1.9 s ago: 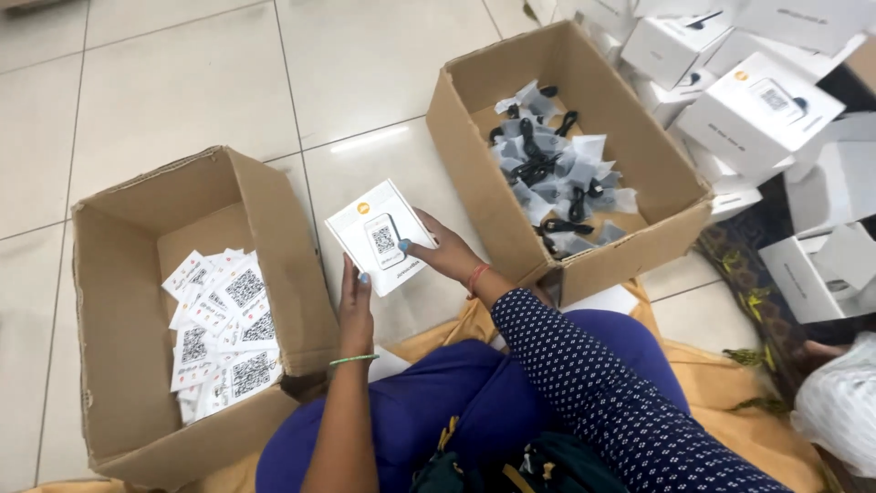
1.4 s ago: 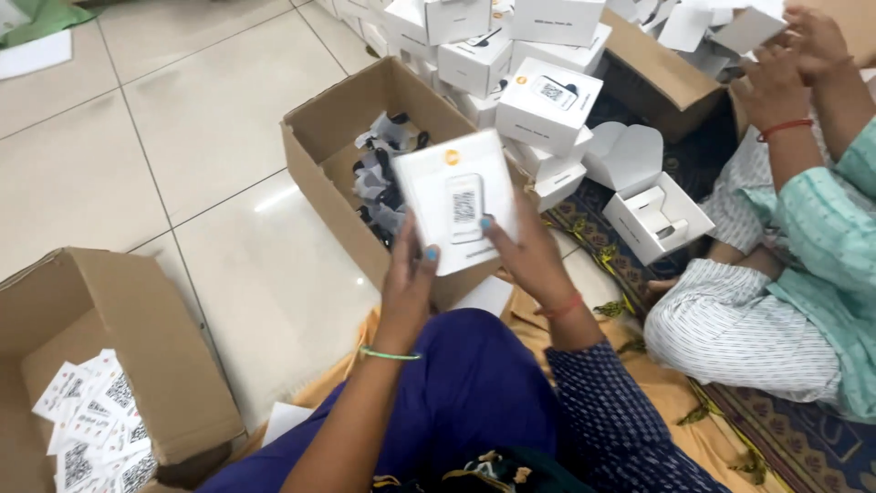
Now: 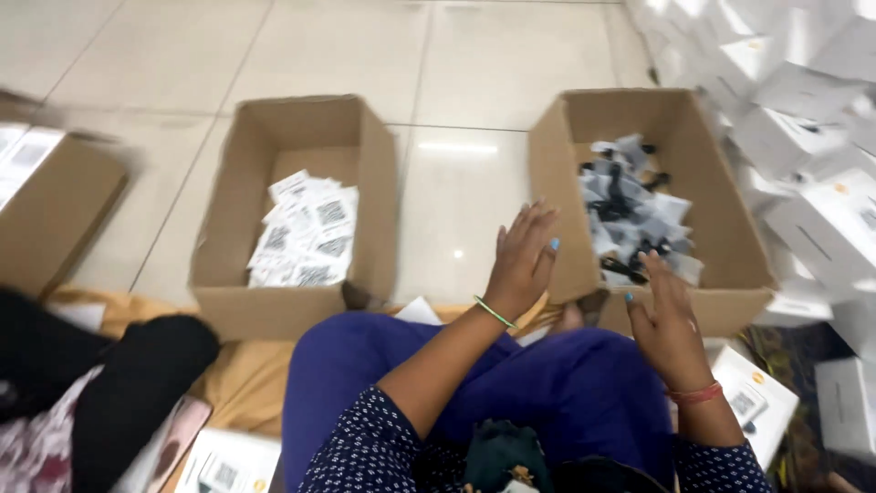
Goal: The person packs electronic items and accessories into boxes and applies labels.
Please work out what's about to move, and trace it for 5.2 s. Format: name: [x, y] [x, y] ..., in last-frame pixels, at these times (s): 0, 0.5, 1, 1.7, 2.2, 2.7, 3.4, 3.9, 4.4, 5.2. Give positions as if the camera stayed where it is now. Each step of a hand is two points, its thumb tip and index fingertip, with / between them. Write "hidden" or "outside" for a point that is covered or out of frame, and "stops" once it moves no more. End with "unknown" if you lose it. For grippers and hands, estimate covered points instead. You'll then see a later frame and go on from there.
white product box with QR picture: [230, 466] [230, 466] outside [305, 340] [481, 224] [474, 249] [465, 244] [471, 244] [473, 259] [476, 264]
left hand: [552, 249]/[557, 212] [212, 442]/[164, 442] outside [278, 362]/[256, 327] [448, 238]/[420, 204] [460, 298]/[477, 249] [460, 298]/[472, 251] [465, 266]/[464, 243] [459, 255]/[453, 246] [459, 264]/[463, 245]
right hand: [631, 304]/[647, 258] [243, 437]/[188, 419] [253, 488]/[236, 464] [355, 319]/[366, 253] [511, 236]/[507, 238] [492, 264]/[490, 282] [513, 265]/[503, 271] [487, 301]/[476, 275] [478, 302]/[471, 286] [469, 284]/[469, 280]

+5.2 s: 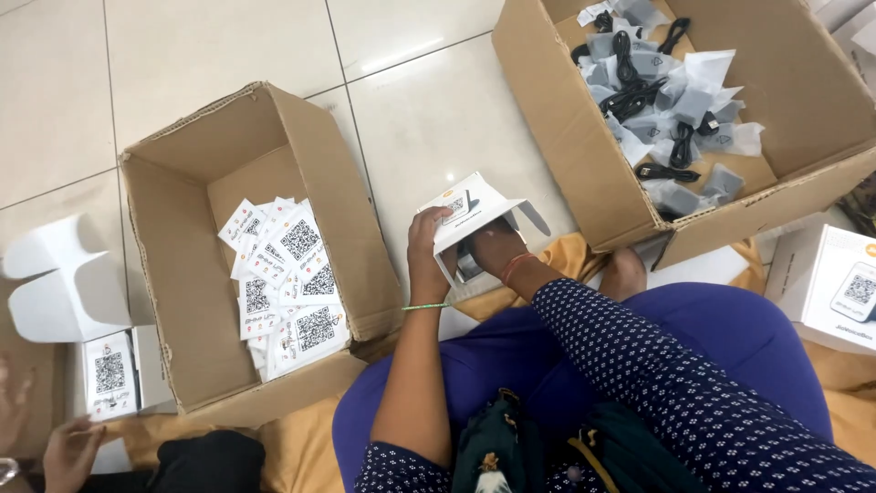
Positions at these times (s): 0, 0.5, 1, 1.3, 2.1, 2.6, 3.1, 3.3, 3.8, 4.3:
white product box with QR picture: [472, 230] [474, 224] [472, 226] [471, 231] [551, 240] [551, 240] [551, 240] [551, 240] [484, 238] [481, 241]
wrapped charger with black cable: hidden hidden hidden [494, 292] [542, 167] [662, 90] [670, 102] hidden hidden hidden
left hand: [451, 234]/[447, 211] [450, 233]/[448, 209] [450, 231]/[446, 205] [454, 236]/[449, 209] [512, 156]/[508, 138] [634, 79]/[632, 44] [636, 117]/[634, 74] [539, 175]/[524, 139] [454, 250]/[414, 235] [463, 248]/[449, 244]
right hand: [471, 240]/[469, 233] [464, 240]/[463, 227] [472, 246]/[464, 238] [507, 297]/[489, 270] [542, 167]/[539, 157] [674, 97]/[664, 93] [685, 97]/[695, 99] [633, 103]/[648, 88] [504, 249]/[508, 187] [510, 252]/[503, 197]

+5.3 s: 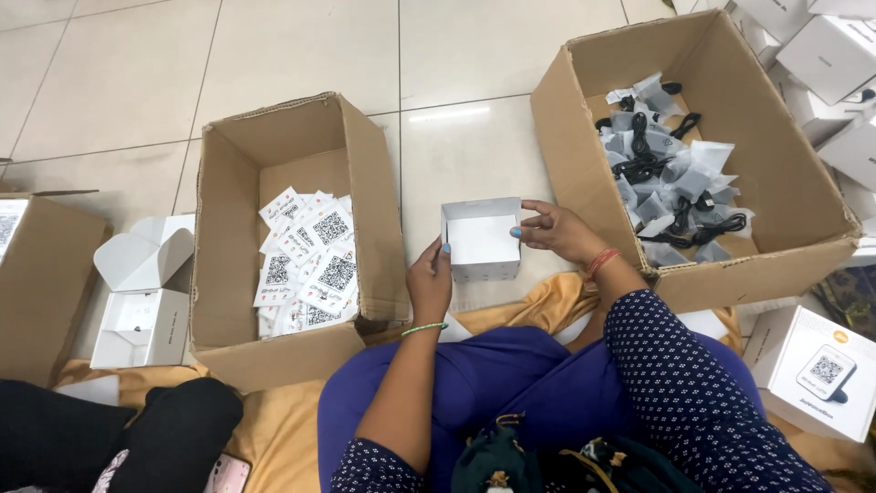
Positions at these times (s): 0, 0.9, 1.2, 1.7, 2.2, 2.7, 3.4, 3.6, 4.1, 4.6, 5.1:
white product box with QR picture: [482, 240] [483, 247] [485, 247] [488, 235] [492, 244] [484, 223] [745, 185] outside [835, 361] [827, 356] [827, 356]
left hand: [445, 248]/[440, 235] [433, 244]/[445, 240] [448, 244]/[445, 246] [458, 261]/[449, 237] [466, 265]/[452, 252] [472, 257]/[446, 230] [709, 255]/[658, 189] outside/[839, 243] [844, 354]/[763, 309] [826, 312]/[772, 275] [637, 255]/[607, 220]
right hand: [518, 233]/[515, 205] [517, 231]/[511, 219] [512, 243]/[512, 222] [523, 245]/[518, 216] [522, 262]/[533, 233] [510, 255]/[518, 228] [771, 234]/[800, 207] outside [823, 403]/outside [787, 358]/[850, 331] [754, 332]/[792, 302]

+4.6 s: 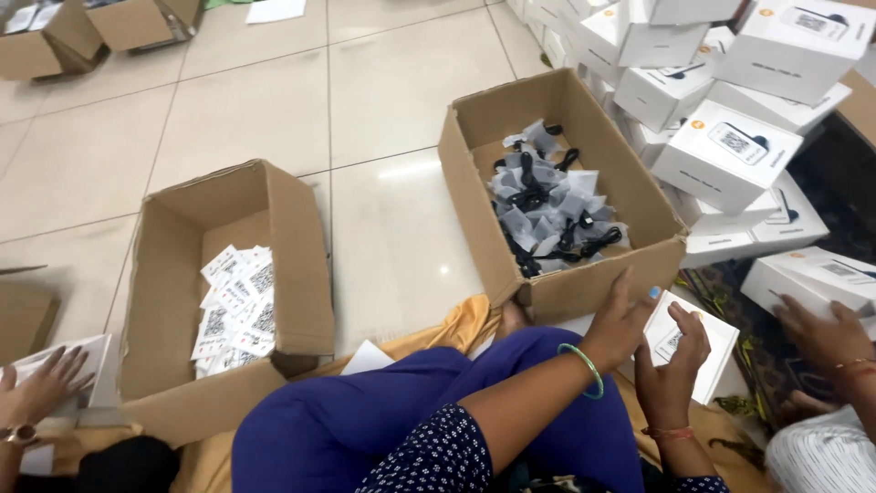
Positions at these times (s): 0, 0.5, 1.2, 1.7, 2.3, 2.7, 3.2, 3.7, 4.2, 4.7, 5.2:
white product box with QR picture: [62, 373] [62, 373] [62, 373] [62, 373] [62, 373] [62, 373] [62, 373] outside outside [257, 392] [392, 246]
left hand: [653, 296]/[623, 272] [498, 265]/[477, 239] [320, 285]/[308, 273] [332, 278]/[324, 268] [396, 316]/[380, 291] [375, 292]/[357, 266] [226, 346]/[186, 331] outside outside [222, 449]/[173, 405] [358, 262]/[327, 249]
right hand: [639, 342]/[674, 310] [592, 319]/[612, 289] [338, 314]/[325, 283] [343, 295]/[335, 258] [491, 201]/[495, 176] [412, 230]/[406, 199] [324, 333]/[297, 313] outside outside [265, 398]/[267, 315] [413, 247]/[414, 245]

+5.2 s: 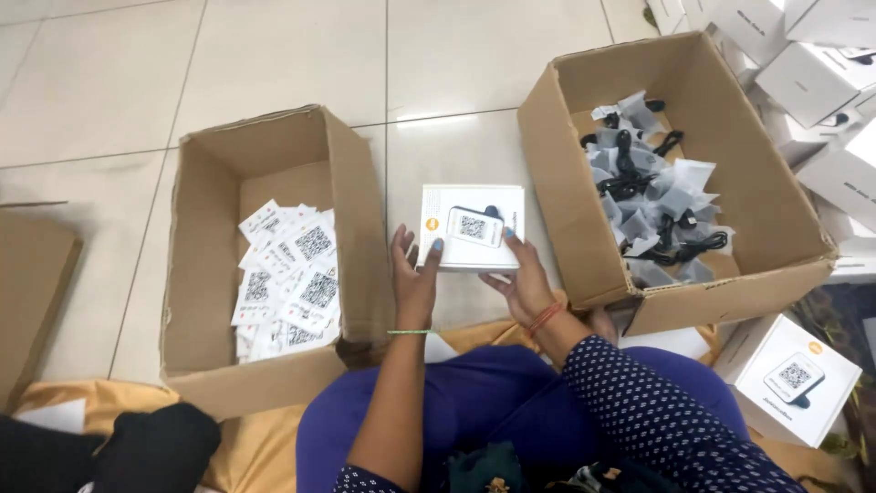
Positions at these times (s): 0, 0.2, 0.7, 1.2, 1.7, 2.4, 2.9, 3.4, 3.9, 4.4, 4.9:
white product box with QR picture: [471, 229] [468, 250] [464, 244] [464, 241] [462, 248] [467, 257] [478, 255] [484, 261] [493, 262] [493, 255] [482, 280]
wrapped charger with black cable: hidden hidden hidden hidden hidden hidden hidden hidden hidden [495, 274] [582, 219]
left hand: [440, 247]/[401, 226] [458, 258]/[423, 231] [447, 260]/[457, 241] [448, 261]/[457, 242] [466, 289]/[458, 237] [452, 262]/[448, 234] [469, 268]/[460, 233] [471, 261]/[461, 232] [470, 264]/[457, 232] [468, 265]/[456, 232] [450, 312]/[474, 258]
right hand: [506, 238]/[498, 233] [492, 259]/[498, 262] [482, 273]/[488, 275] [493, 264]/[497, 267] [498, 254]/[489, 255] [487, 303]/[472, 279] [482, 284]/[479, 272] [460, 273]/[462, 255] [470, 282]/[470, 264] [505, 284]/[495, 265] [589, 232]/[582, 199]

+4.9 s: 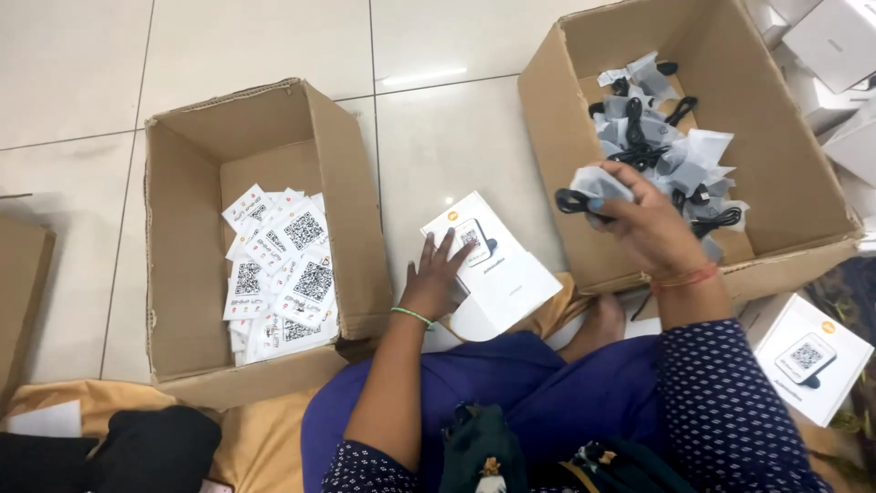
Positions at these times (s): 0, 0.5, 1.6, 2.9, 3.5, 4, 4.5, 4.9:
white product box with QR picture: [483, 260] [470, 256] [470, 256] [475, 244] [471, 239] [474, 241] [477, 248] [480, 246]
wrapped charger with black cable: [591, 196] [529, 200] hidden hidden hidden hidden hidden hidden
left hand: [452, 297]/[474, 240] [521, 201]/[515, 182] [603, 202]/[589, 176] [464, 269]/[415, 237] [438, 252]/[428, 236] [440, 251]/[433, 243] [444, 255]/[435, 244] [442, 246]/[430, 234]
right hand: [600, 210]/[591, 173] [544, 208]/[541, 183] [696, 167]/[700, 166] [513, 255]/[516, 214] [515, 235]/[508, 207] [513, 225]/[510, 211] [517, 240]/[511, 211] [515, 239]/[514, 221]

